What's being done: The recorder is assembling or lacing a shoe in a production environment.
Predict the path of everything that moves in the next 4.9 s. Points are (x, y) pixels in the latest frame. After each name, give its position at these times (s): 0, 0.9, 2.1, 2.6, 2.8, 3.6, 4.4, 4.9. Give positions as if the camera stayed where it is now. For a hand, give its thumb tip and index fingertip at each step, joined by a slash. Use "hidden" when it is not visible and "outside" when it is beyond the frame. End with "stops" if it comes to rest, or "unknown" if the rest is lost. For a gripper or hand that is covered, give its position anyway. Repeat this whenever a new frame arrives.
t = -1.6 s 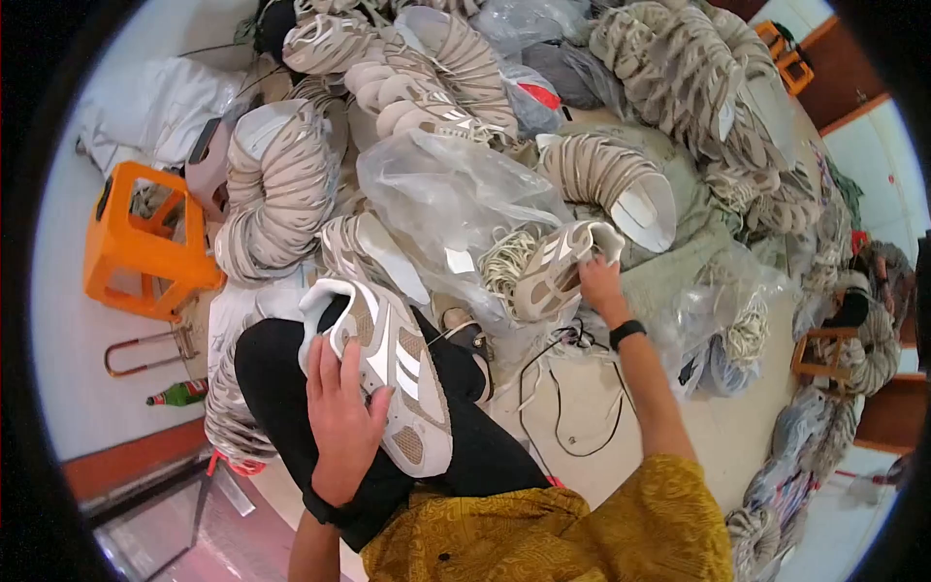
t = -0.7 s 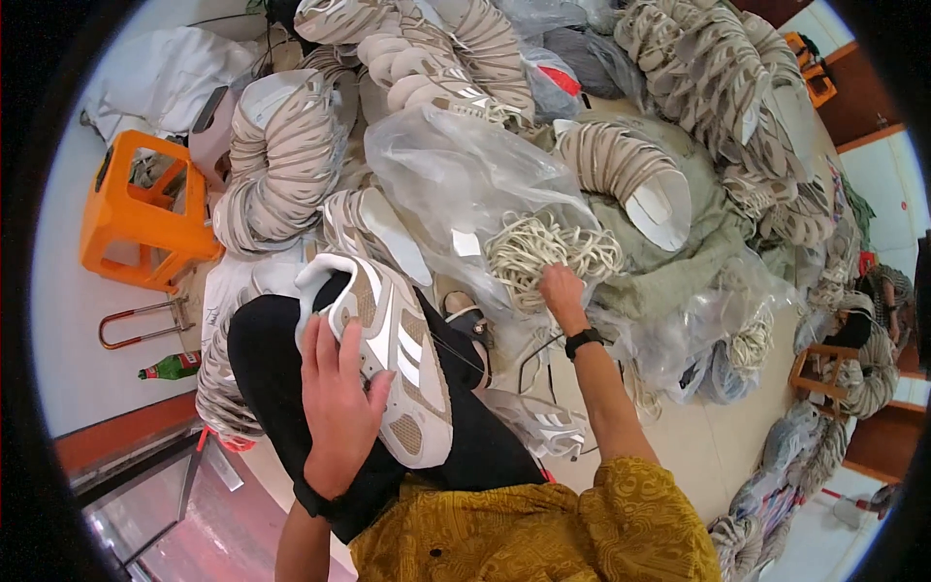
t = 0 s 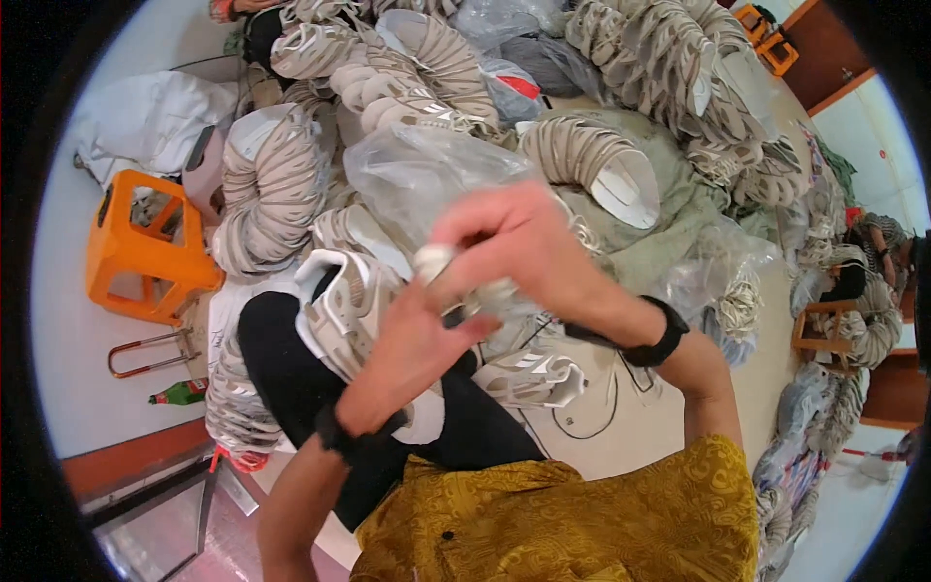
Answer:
bundle of cream shoelaces: (473, 284) (460, 239) (429, 259) (418, 275) (424, 283) outside (351, 32) (406, 27)
left hand: (473, 313)/(459, 262) (411, 307)/(407, 261) (387, 279)/(384, 228) (386, 291)/(398, 240) (381, 303)/(391, 248) (79, 259)/(94, 230) unknown
right hand: (453, 286)/(446, 273) (483, 210)/(488, 199) (433, 243)/(407, 209) (433, 272)/(411, 220) (416, 280)/(382, 232) unknown

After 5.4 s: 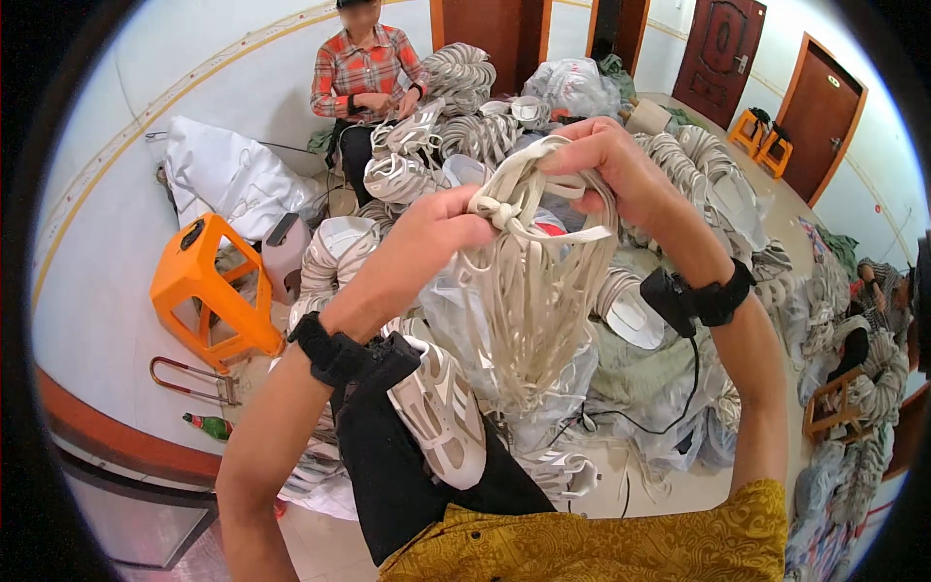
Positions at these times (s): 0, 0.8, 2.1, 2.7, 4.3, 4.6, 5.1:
bundle of cream shoelaces: (531, 262) (494, 297) (490, 321) (477, 324) (472, 330) (484, 344) (459, 348)
single cream shoelace: (509, 215) (494, 228) (500, 282) (597, 257) (507, 304) (478, 300) (481, 302)
left hand: (495, 225)/(510, 215) (498, 267)/(505, 251) (484, 312)/(496, 291) (450, 291)/(465, 282) (453, 298)/(462, 291) (471, 321)/(472, 310) (440, 326)/(450, 317)
right hand: (549, 170)/(542, 176) (525, 250)/(510, 225) (518, 302)/(522, 288) (691, 254)/(682, 263) (550, 334)/(544, 323) (500, 303)/(498, 297) (546, 252)/(547, 253)

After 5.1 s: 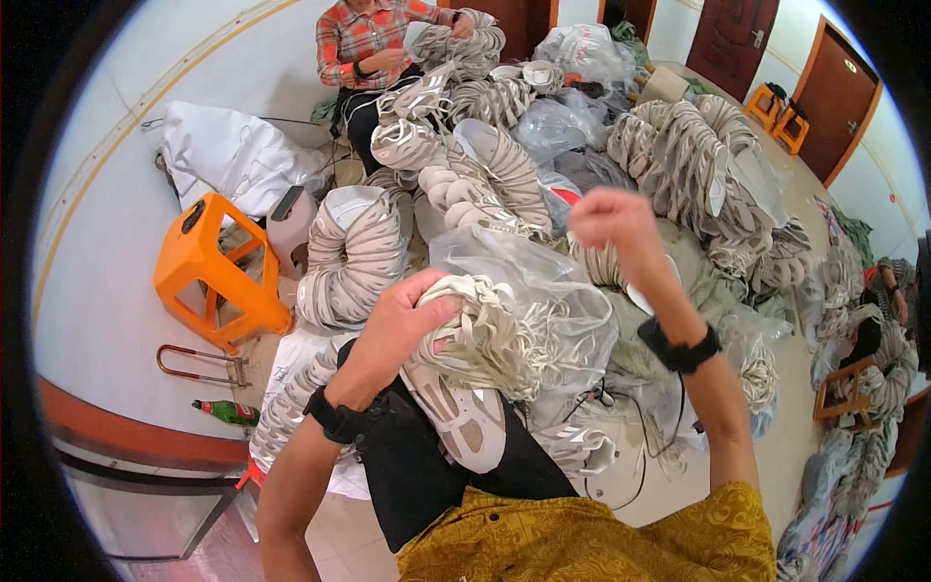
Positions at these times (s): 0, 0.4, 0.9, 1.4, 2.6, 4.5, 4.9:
bundle of cream shoelaces: (480, 327) (490, 325) (499, 341) (503, 353) (502, 356) (468, 367) (467, 353)
single cream shoelace: (505, 275) (508, 277) (512, 298) (501, 316) (496, 325) (472, 324) (487, 332)
left hand: (459, 303)/(470, 293) (471, 311)/(474, 296) (470, 335)/(482, 315) (486, 344)/(486, 330) (475, 342)/(477, 323) (469, 368)/(466, 328) (449, 358)/(464, 321)
right hand: (576, 220)/(577, 222) (515, 298)/(515, 296) (532, 301)/(521, 284) (515, 320)/(508, 308) (521, 323)/(515, 309) (492, 326)/(478, 303) (512, 338)/(478, 282)

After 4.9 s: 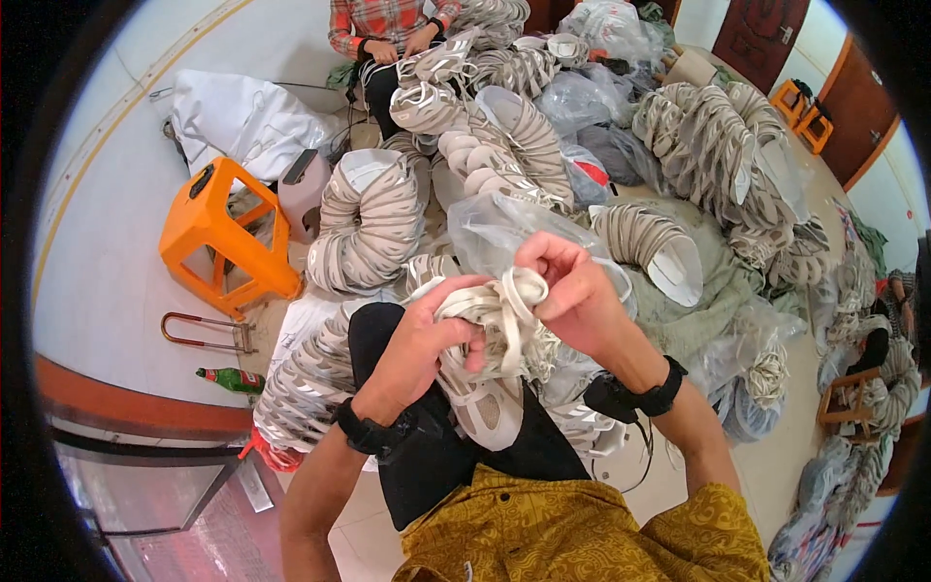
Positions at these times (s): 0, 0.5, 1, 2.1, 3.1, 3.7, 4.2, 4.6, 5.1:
bundle of cream shoelaces: (495, 324) (466, 325) (466, 274) (555, 216) (459, 131) (406, 219) (424, 247) (469, 476) (482, 480)
single cream shoelace: (519, 303) (622, 258) (770, 254) (680, 177) hidden hidden hidden hidden hidden
left hand: (474, 329)/(490, 289) (429, 307)/(433, 306) (409, 185)/(410, 194) (617, 176)/(612, 185) (91, 189)/(90, 160) (158, 271)/(170, 265) (147, 331)/(148, 321) (174, 490)/(170, 489) (412, 410)/(402, 372)
right hand: (546, 310)/(512, 247) (800, 193)/(793, 153) (804, 229)/(794, 211) (680, 206)/(661, 131) (715, 193)/(719, 175) (688, 181)/(670, 158) (725, 187)/(729, 176) (741, 352)/(741, 340) (658, 310)/(651, 277)

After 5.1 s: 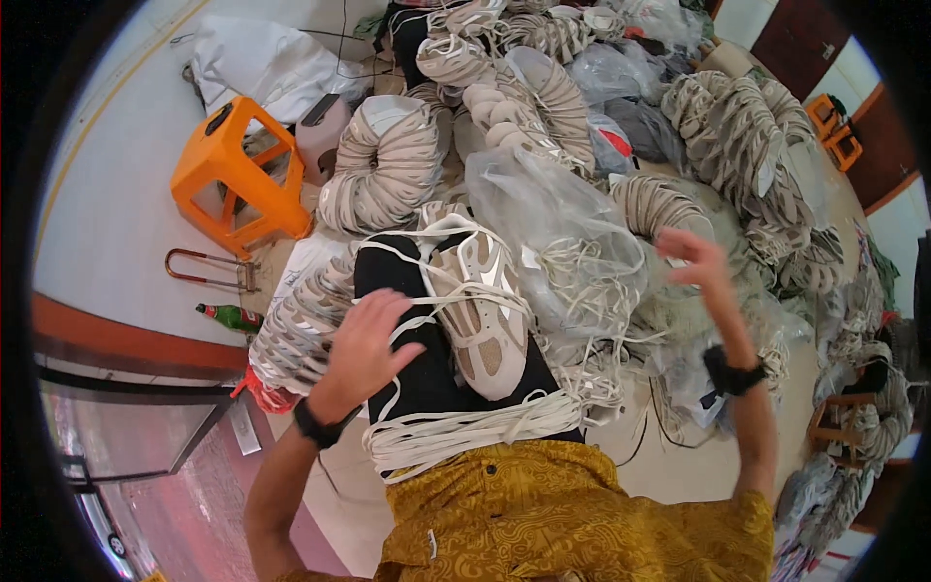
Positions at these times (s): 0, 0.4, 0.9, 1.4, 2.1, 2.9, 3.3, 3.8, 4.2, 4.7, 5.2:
single cream shoelace: (468, 298) (465, 287) (475, 300) (459, 288) (466, 432) (702, 277) (644, 315) (583, 343) (585, 330) (519, 320) (496, 353)
left hand: (410, 349)/(405, 306) (426, 276)/(428, 265) (416, 316)/(423, 315) (374, 429)/(363, 382) (391, 512)/(379, 519) (446, 336)/(450, 318) (525, 334)/(536, 269) (438, 407)/(442, 414) (432, 363)/(440, 382) (482, 325)/(505, 334) (482, 342)/(508, 353)
right hand: (672, 276)/(667, 243) (516, 317)/(513, 289) (534, 306)/(533, 258) (492, 298)/(490, 292) (526, 281)/(526, 256) (763, 233)/(761, 233) (638, 331)/(616, 307) (683, 325)/(679, 313) (739, 309)/(735, 302) (496, 388)/(473, 378) (510, 340)/(512, 335)

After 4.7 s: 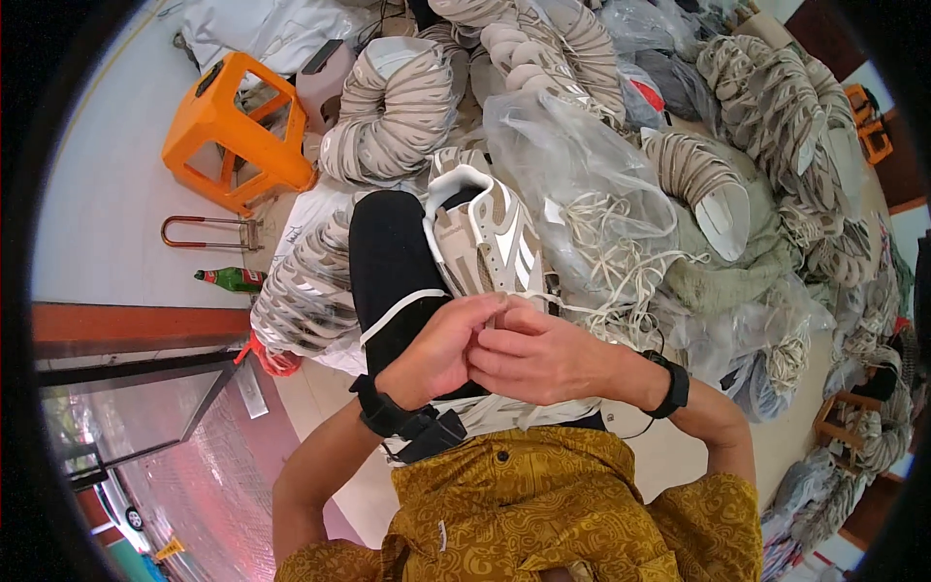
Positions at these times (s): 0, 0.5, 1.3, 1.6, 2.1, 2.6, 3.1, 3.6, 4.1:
beige and white shoe upper: (486, 244) (486, 244) (486, 244) (486, 244) (472, 262) (470, 258) stops
single cream shoelace: (545, 300) (519, 337) (497, 362) (510, 355) (490, 304) (493, 298) (494, 296) (488, 303) (486, 301)
left hand: (499, 298)/(526, 309) (499, 319)/(528, 330) (496, 368)/(508, 349) (499, 375)/(496, 352) (508, 362)/(515, 328) (517, 351)/(518, 324) (519, 351)/(528, 321) (518, 355)/(526, 326) (496, 356)/(494, 321)
right hand: (513, 374)/(487, 363) (532, 315)/(534, 311) (508, 381)/(500, 366) (525, 347)/(525, 340) (515, 292)/(518, 289) (519, 283)/(523, 282) (514, 284)/(514, 280) stops

